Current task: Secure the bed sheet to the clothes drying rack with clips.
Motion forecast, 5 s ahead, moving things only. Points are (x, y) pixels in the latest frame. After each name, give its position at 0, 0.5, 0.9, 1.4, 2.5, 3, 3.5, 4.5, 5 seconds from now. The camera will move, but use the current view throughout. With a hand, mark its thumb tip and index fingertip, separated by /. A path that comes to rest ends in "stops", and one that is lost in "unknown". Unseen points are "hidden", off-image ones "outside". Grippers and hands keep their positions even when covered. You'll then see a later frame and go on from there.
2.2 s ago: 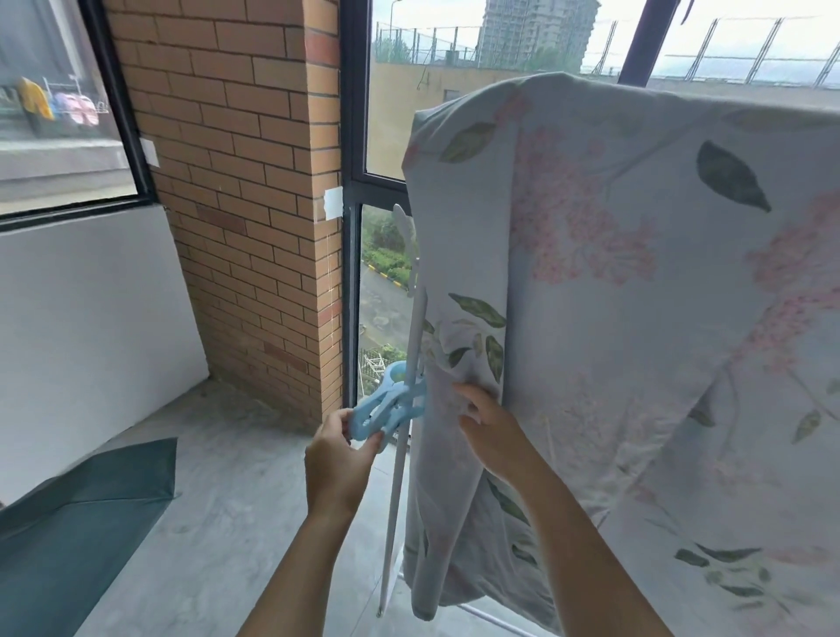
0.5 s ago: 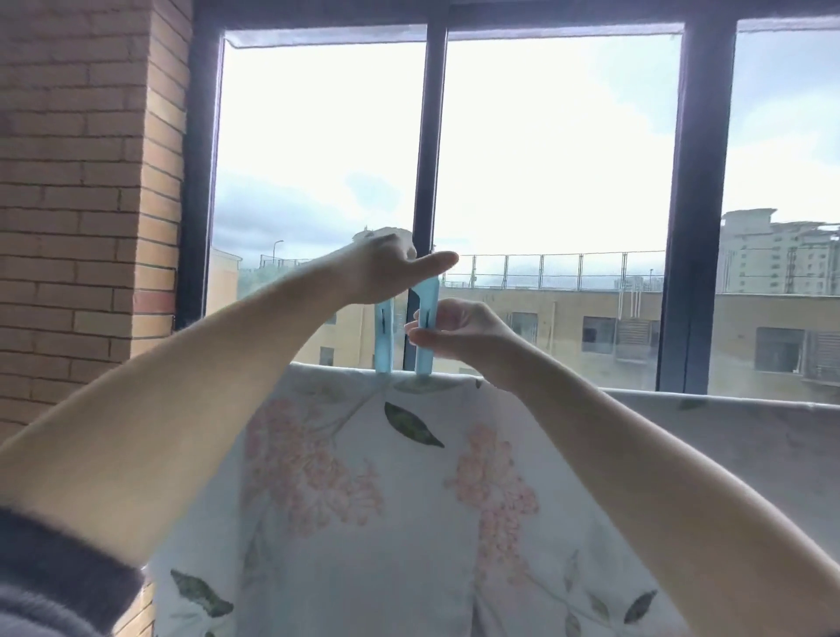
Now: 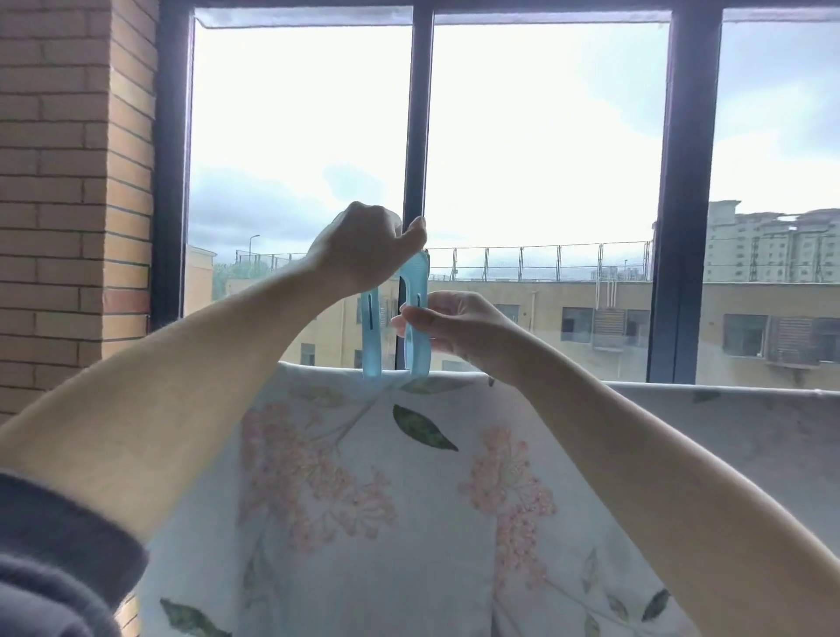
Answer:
large light blue plastic clip: (396, 307) (387, 349) stops
floral bed sheet: (512, 519) (512, 519) (512, 519) (596, 549) (584, 601) (566, 612) (567, 603) (563, 613) (585, 633)
left hand: (419, 214)/(382, 255) (414, 266)/(387, 300) (415, 277)/(397, 302) (515, 371)/(500, 364) (182, 468)/(132, 472) (146, 445)/(137, 453) (59, 322)/(69, 337) (152, 395)/(151, 432) (189, 488)/(132, 438)
right hand: (405, 312)/(400, 320) (390, 360)/(398, 361) (397, 375)/(412, 380) (537, 392)/(563, 405) (474, 517)/(463, 501) (472, 492)/(465, 514) (497, 424)/(490, 449) (479, 494)/(496, 530) (488, 603)/(481, 599)

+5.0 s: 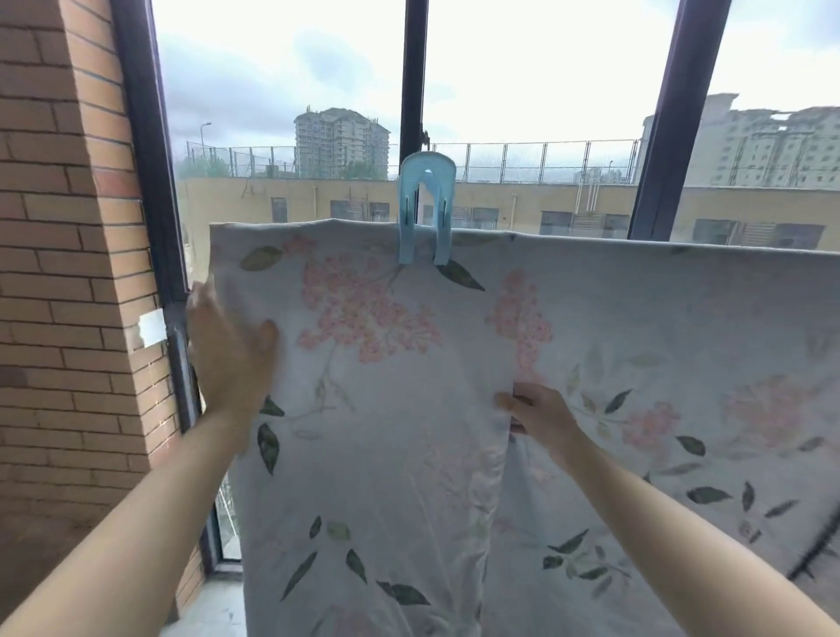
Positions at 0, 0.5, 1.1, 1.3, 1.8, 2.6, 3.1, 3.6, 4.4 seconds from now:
floral bed sheet: (551, 447) (501, 420) (501, 420) (501, 420) outside outside outside outside outside
left hand: (268, 321)/(214, 282) (606, 462)/(604, 441) outside outside outside outside outside outside outside
right hand: (498, 401)/(493, 399) (747, 464)/(730, 465) outside outside outside outside outside outside outside

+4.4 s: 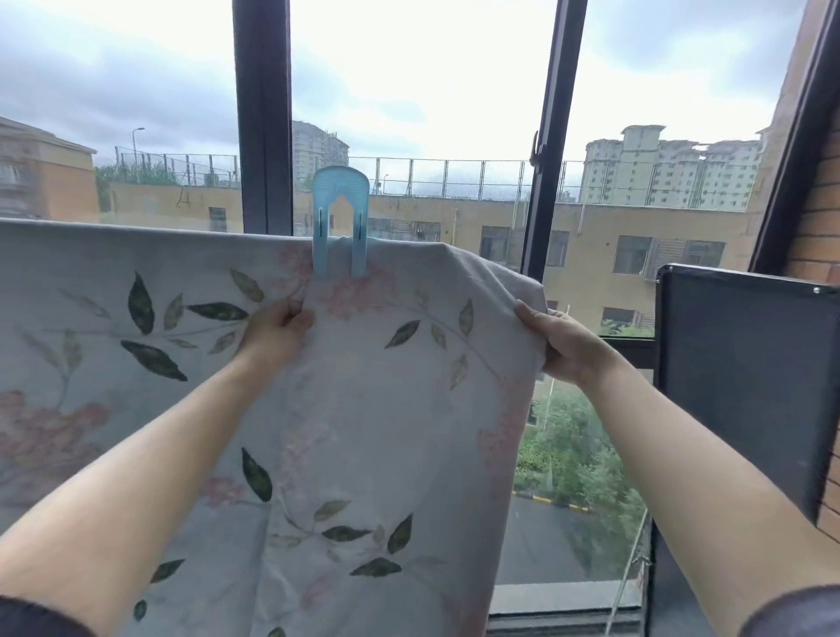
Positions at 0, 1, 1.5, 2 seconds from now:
floral bed sheet: (236, 440) (200, 490) stops
left hand: (305, 312)/(306, 327) (306, 441)/(302, 455) (279, 484)/(267, 506) (282, 528)/(277, 536)
right hand: (516, 301)/(496, 311) (507, 454)/(495, 448) (510, 481)/(508, 484) (490, 565)/(486, 558)

